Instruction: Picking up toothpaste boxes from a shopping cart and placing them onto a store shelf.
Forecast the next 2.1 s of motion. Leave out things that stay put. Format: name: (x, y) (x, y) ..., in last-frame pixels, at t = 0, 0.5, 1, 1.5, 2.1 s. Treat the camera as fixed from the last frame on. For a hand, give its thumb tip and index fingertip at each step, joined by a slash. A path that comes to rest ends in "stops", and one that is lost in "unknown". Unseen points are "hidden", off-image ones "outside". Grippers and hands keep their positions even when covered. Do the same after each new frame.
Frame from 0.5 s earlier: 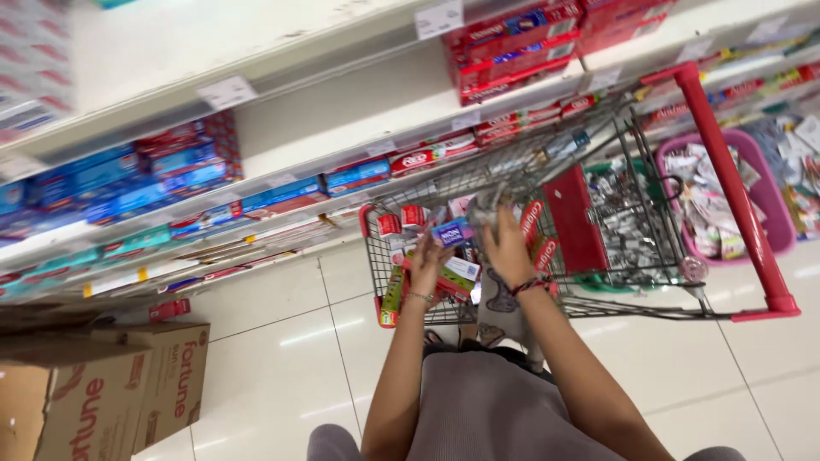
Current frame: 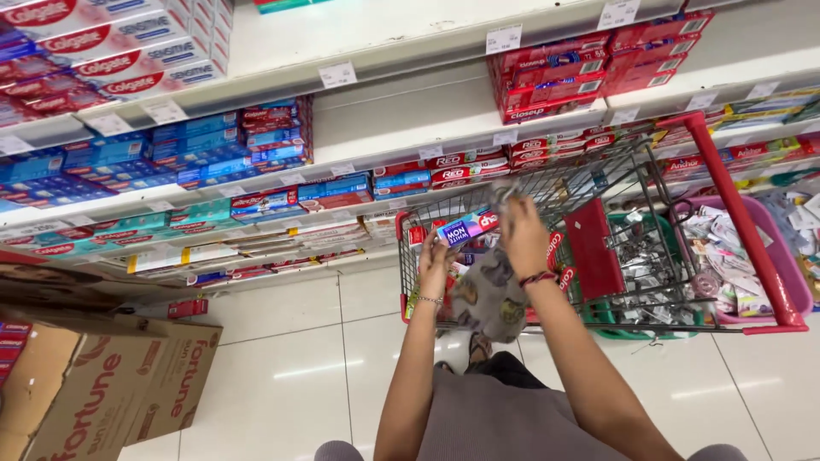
red and blue Closeup toothpaste box: (469, 227) (487, 219) (478, 220) (486, 265) (490, 251)
grey patterned cloth: (491, 284) (487, 268) (524, 243) (517, 262) (571, 304)
left hand: (444, 243)/(439, 230) (453, 240)/(460, 227) (432, 228)/(438, 217) (455, 229)/(463, 224) (451, 232)/(460, 236)
right hand: (498, 221)/(502, 208) (498, 215)/(505, 209) (535, 194)/(530, 195) (508, 226)/(506, 218) (557, 264)/(562, 252)

